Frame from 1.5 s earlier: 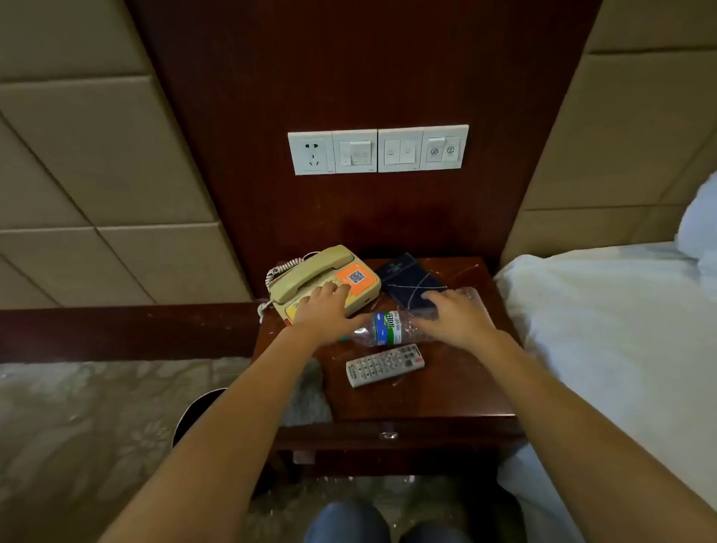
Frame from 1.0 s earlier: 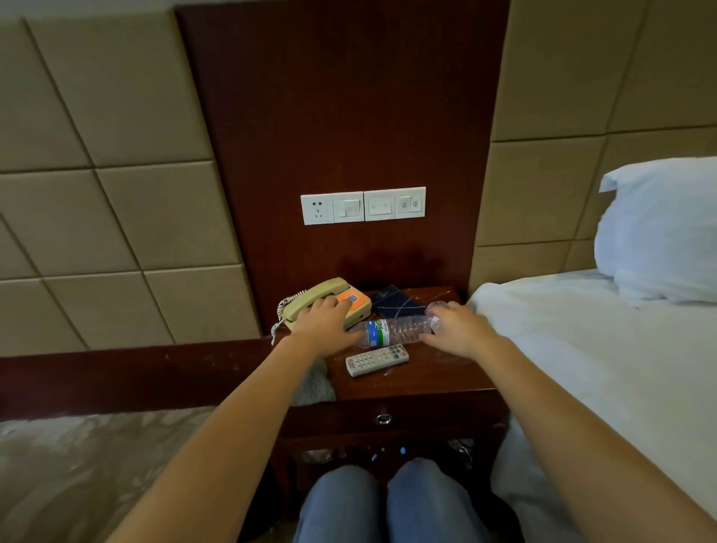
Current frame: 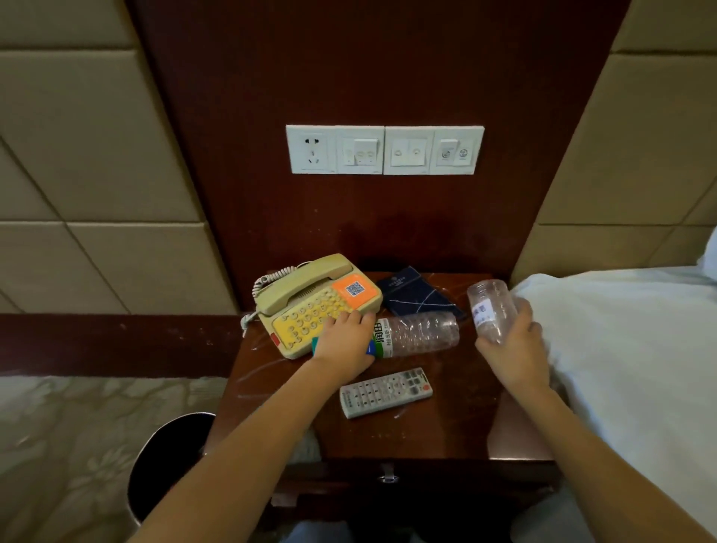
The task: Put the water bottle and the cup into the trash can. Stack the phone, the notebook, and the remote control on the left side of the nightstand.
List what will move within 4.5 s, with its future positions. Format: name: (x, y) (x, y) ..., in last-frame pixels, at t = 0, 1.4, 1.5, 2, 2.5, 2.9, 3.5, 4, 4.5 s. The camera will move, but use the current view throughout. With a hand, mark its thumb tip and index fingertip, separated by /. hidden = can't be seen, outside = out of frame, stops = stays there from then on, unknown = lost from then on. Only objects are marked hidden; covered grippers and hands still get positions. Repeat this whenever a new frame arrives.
plastic water bottle with teal cap: (394, 336) (167, 502) (167, 502) (167, 502) hidden hidden hidden hidden hidden
clear plastic cup: (492, 310) (184, 436) (173, 446) (205, 453) stops
yellow corded telephone: (318, 305) (318, 305) (318, 305) (318, 305) (317, 304) (317, 305) (285, 290) (284, 289) (281, 300)
left hand: (372, 348)/(371, 306) (120, 482)/(113, 493) (124, 473)/(111, 478) (167, 375)/(156, 372) (273, 284)/(257, 278) (277, 272)/(271, 283) (233, 306)/(234, 316) (234, 304)/(236, 316) (358, 276)/(354, 274)
right hand: (480, 339)/(522, 300) (164, 454)/(177, 403) (156, 458)/(170, 404) (172, 344)/(173, 350) (337, 316)/(357, 330) (337, 309)/(350, 312) (323, 293)/(325, 273) (325, 291)/(331, 268) (443, 306)/(453, 301)

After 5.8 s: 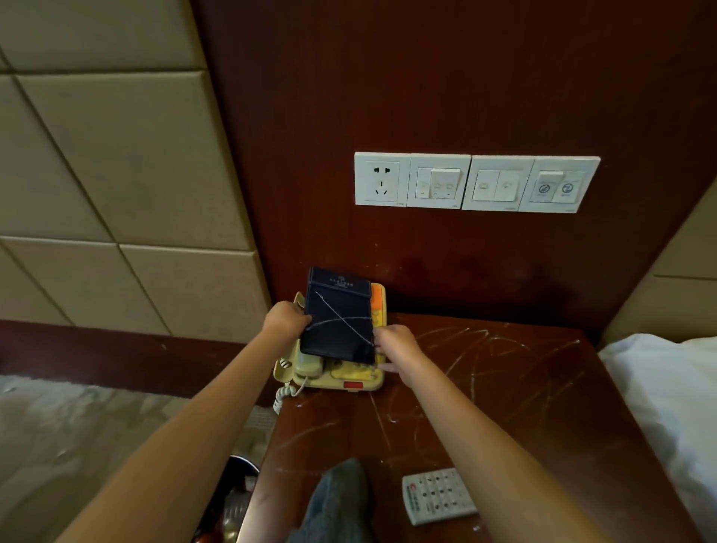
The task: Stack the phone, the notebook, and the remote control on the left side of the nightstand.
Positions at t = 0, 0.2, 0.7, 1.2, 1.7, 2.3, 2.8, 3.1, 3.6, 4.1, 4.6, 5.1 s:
dark blue notebook: (338, 315) (340, 316) (340, 308) (340, 308) (340, 308) (340, 308) (341, 306) (339, 307) (332, 314) (318, 315) (326, 312) (325, 313)
gray remote control: (446, 494) (446, 494) (446, 494) (410, 372) (363, 313) (371, 324) (381, 340) (373, 324) (366, 313) (355, 334) (349, 355) (349, 355)
left hand: (309, 317)/(308, 325) (299, 312)/(300, 318) (418, 433)/(410, 411) (405, 391)/(384, 367) (360, 326)/(338, 297) (374, 334)/(352, 315) (352, 325)/(342, 312) (343, 323)/(335, 305) (304, 316)/(298, 320) (282, 329)/(276, 334) (297, 319)/(288, 327) (347, 476)/(325, 461)
right hand: (373, 329)/(372, 332) (382, 335)/(380, 337) (455, 432)/(447, 422) (451, 397)/(448, 351) (380, 331)/(379, 315) (381, 332)/(380, 326) (377, 335)/(388, 326) (360, 329)/(386, 304) (352, 318)/(381, 295) (360, 319)/(369, 300) (368, 322)/(378, 310) (370, 480)/(376, 476)

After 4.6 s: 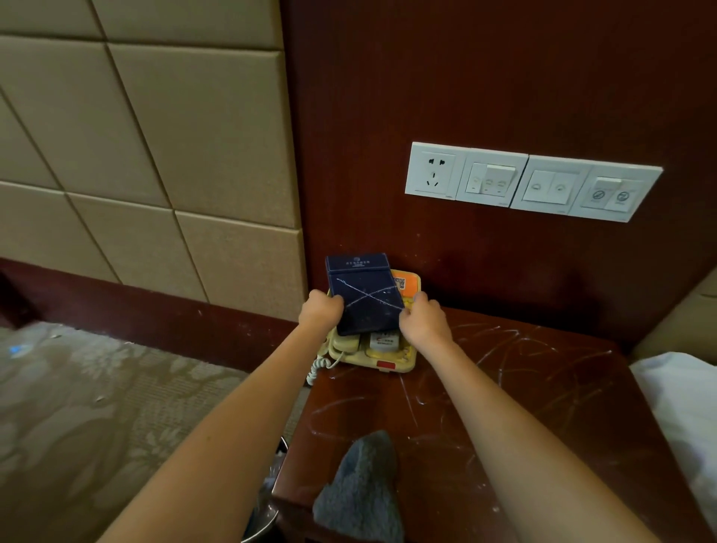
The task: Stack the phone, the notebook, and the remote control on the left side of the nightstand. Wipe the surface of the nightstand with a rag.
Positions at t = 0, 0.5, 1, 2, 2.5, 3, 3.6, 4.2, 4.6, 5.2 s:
gray rag: (361, 489) (361, 489) (390, 434) (418, 480) (384, 472) (391, 440) (539, 493) (317, 441) (581, 521) (598, 499)
left hand: (338, 297)/(327, 304) (379, 444)/(357, 430) (390, 446)/(367, 420) (407, 484)/(406, 472) (354, 454)/(344, 412) (397, 468)/(386, 422) (546, 532)/(533, 475) (316, 477)/(313, 429) outside/(586, 497) (598, 535)/(608, 482)
right hand: (406, 307)/(415, 297) (401, 451)/(405, 449) (416, 453)/(418, 447) (448, 428)/(454, 486) (414, 477)/(424, 436) (405, 484)/(404, 438) outside/(549, 490) (324, 488)/(324, 442) outside/(601, 526) outside/(622, 494)

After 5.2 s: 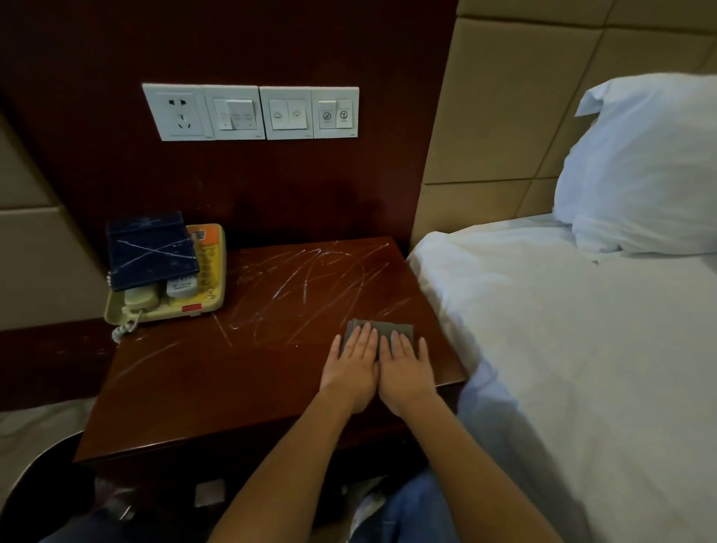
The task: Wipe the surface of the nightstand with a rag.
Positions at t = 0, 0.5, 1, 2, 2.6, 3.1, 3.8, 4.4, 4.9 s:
gray rag: (379, 341) (363, 376) (428, 336) (396, 337) (388, 339) (376, 260) (380, 260) (409, 352) (404, 323)
left hand: (372, 361)/(374, 325) (370, 406)/(359, 355) (433, 364)/(430, 323) (397, 348)/(390, 320) (389, 354)/(383, 324) (376, 267)/(372, 250) (379, 267)/(375, 250) (411, 368)/(403, 336) (403, 337)/(399, 310)
right hand: (381, 362)/(384, 328) (358, 420)/(370, 363) (433, 354)/(437, 325) (399, 352)/(402, 326) (392, 354)/(393, 326) (377, 270)/(378, 254) (382, 269)/(383, 254) (410, 369)/(413, 341) (404, 338)/(406, 315)

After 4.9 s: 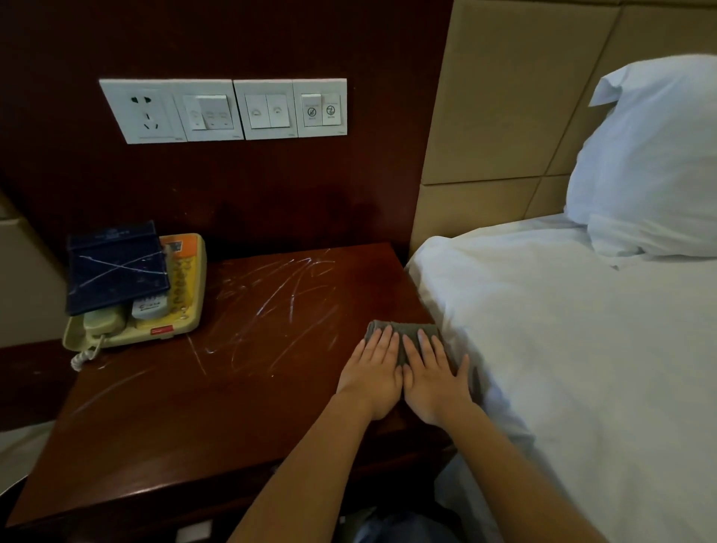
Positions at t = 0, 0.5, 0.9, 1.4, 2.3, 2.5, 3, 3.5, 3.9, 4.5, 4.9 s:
gray rag: (402, 343) (374, 258) (375, 257) (408, 321) (328, 313) (327, 276) (327, 254) (308, 335) (289, 388) (280, 283) (279, 257)
left hand: (401, 359)/(396, 327) (373, 267)/(369, 249) (376, 266)/(370, 248) (412, 337)/(402, 307) (327, 327)/(322, 299) (326, 286)/(322, 265) (325, 263)/(320, 246) (308, 352)/(299, 320) (289, 411)/(280, 370) (277, 294)/(271, 272) (276, 265)/(270, 247)
right hand: (402, 360)/(405, 332) (377, 267)/(376, 252) (378, 268)/(380, 252) (411, 341)/(415, 314) (328, 329)/(327, 301) (328, 288)/(327, 267) (327, 264)/(328, 247) (307, 356)/(309, 323) (288, 416)/(290, 374) (279, 297)/(279, 275) (279, 266)/(280, 249)

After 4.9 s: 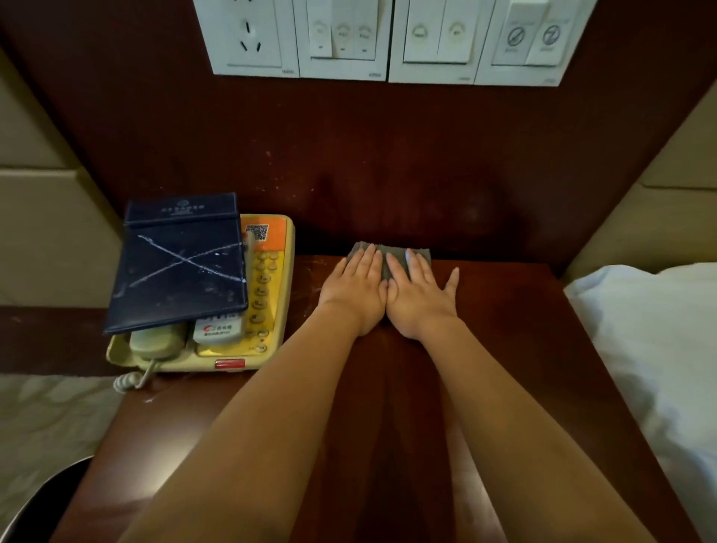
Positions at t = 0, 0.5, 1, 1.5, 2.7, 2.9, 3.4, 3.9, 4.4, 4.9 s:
gray rag: (390, 263) (372, 402) outside (344, 349) (547, 275) (551, 285) (643, 464) (485, 502) (253, 406) (98, 488)
left hand: (385, 276)/(378, 247) (366, 435)/(354, 375) outside/(318, 512) (347, 371)/(327, 325) (558, 285)/(538, 254) (564, 300)/(547, 267) (668, 505)/(642, 432) outside/(463, 461) (229, 437)/(234, 377) (68, 537)/(69, 463)
right hand: (390, 278)/(390, 251) (369, 437)/(372, 380) outside/(340, 515) (346, 374)/(345, 329) (560, 291)/(553, 264) (565, 304)/(560, 276) (661, 510)/(659, 447) outside/(482, 464) (231, 441)/(246, 382) outside/(90, 465)

